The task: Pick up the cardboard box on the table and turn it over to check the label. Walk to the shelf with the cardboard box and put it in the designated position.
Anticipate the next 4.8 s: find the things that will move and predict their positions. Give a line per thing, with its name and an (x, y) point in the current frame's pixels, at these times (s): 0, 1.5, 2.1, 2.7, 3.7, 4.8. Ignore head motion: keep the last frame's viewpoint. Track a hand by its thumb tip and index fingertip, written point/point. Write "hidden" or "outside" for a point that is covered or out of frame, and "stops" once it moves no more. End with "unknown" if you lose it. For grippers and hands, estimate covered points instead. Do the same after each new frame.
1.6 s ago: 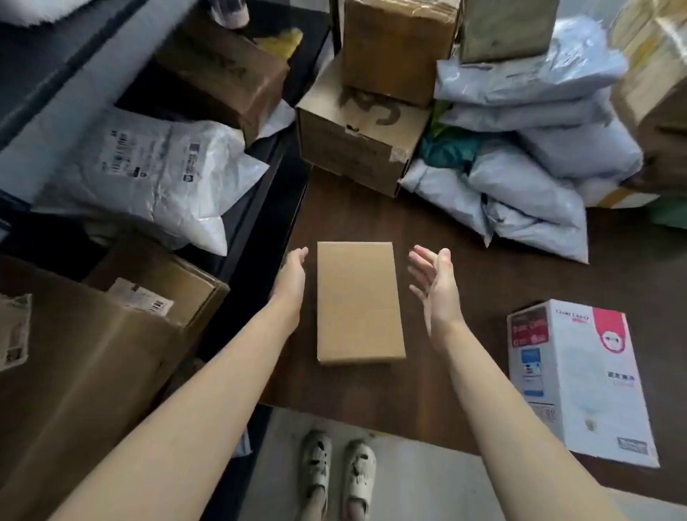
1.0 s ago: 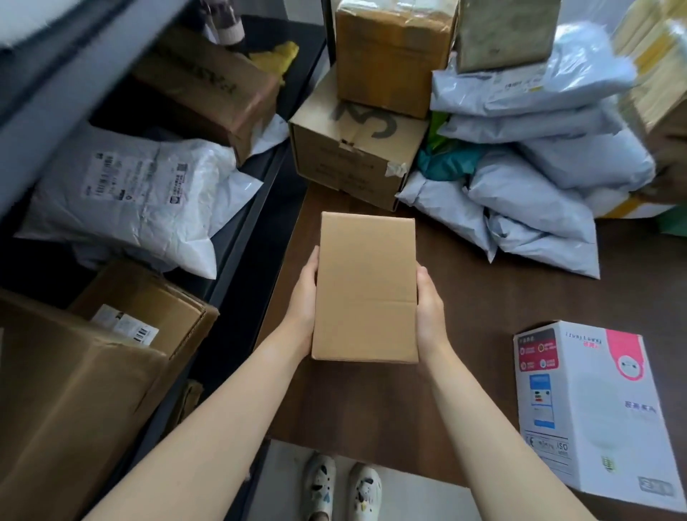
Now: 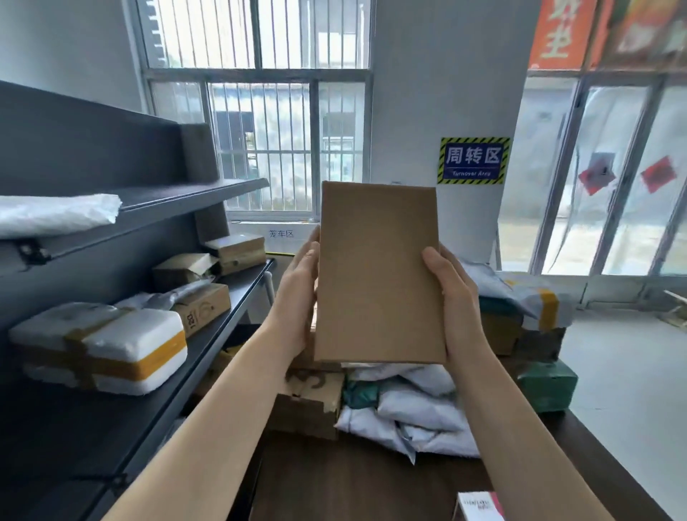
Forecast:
brown cardboard box with blue-edged sticker: (379, 273) (536, 229) (551, 167) (638, 304) hidden hidden
left hand: (320, 246)/(332, 236) (436, 199)/(482, 216) (442, 127)/(401, 134) (377, 206)/(305, 173) unknown
right hand: (422, 250)/(414, 236) (587, 204)/(561, 214) (600, 186)/(602, 129) (638, 214)/(568, 135) unknown

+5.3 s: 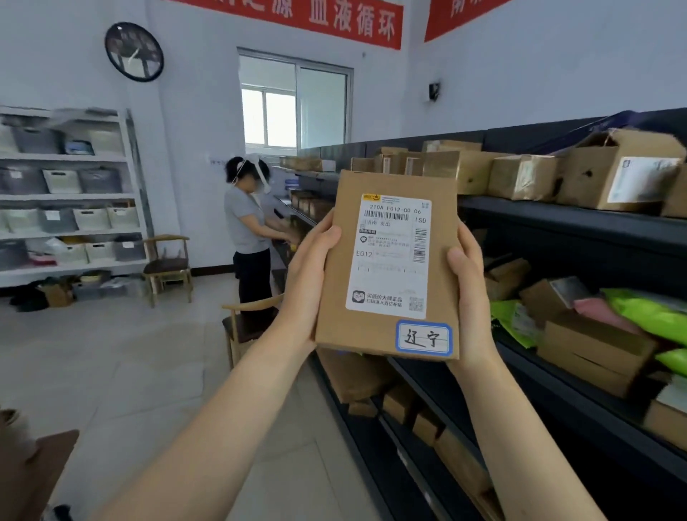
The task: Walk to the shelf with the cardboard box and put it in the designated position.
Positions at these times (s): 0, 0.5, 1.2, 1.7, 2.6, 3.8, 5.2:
brown cardboard box with blue-edged sticker: (391, 265) (374, 244) (377, 261) (376, 295) (428, 362) (439, 354) hidden
left hand: (335, 232)/(341, 213) (345, 229)/(348, 220) (366, 245)/(380, 246) (373, 276)/(389, 278) (425, 340)/(430, 351) (438, 330)/(450, 327) (500, 209)/(568, 185)
right hand: (443, 250)/(447, 218) (398, 234)/(403, 220) (388, 256)/(405, 249) (383, 289)/(405, 286) (449, 365)/(457, 363) (464, 351)/(471, 346) (493, 228)/(549, 192)

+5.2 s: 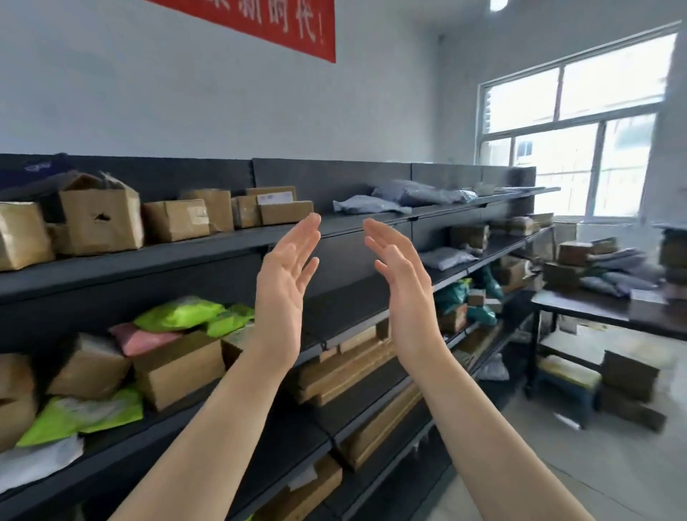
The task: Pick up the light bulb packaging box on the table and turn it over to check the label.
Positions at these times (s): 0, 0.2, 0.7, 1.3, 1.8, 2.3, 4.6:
white and pink light bulb box: (646, 300) (646, 300) (646, 300) (646, 300) (646, 300) (646, 300) (665, 220)
left hand: (292, 244)/(316, 214) (353, 228)/(373, 206) (493, 220)/(512, 204) (563, 196)/(576, 184) (582, 176)/(593, 167) (631, 183)/(638, 176) (647, 225)/(655, 225)
right hand: (383, 244)/(362, 217) (442, 226)/(430, 207) (585, 217)/(566, 205) (653, 196)/(641, 183) (658, 174)/(647, 166) outside (677, 217)/(676, 222)

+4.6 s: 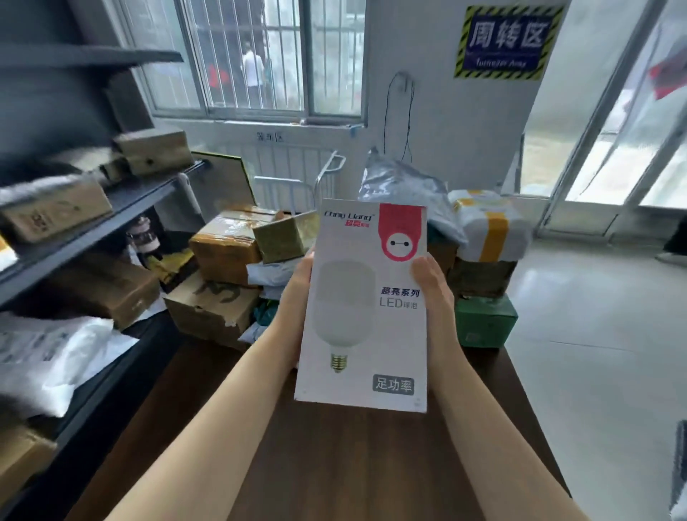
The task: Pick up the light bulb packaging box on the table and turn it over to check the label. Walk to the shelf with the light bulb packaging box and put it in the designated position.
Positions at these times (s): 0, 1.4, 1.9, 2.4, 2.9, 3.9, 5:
white and pink light bulb box: (365, 306) (371, 238) hidden hidden hidden hidden hidden
left hand: (321, 261)/(342, 272) (342, 195)/(336, 157) (247, 97)/outside unknown
right hand: (408, 254)/(402, 245) (444, 177)/(437, 134) (429, 106)/(431, 24) unknown

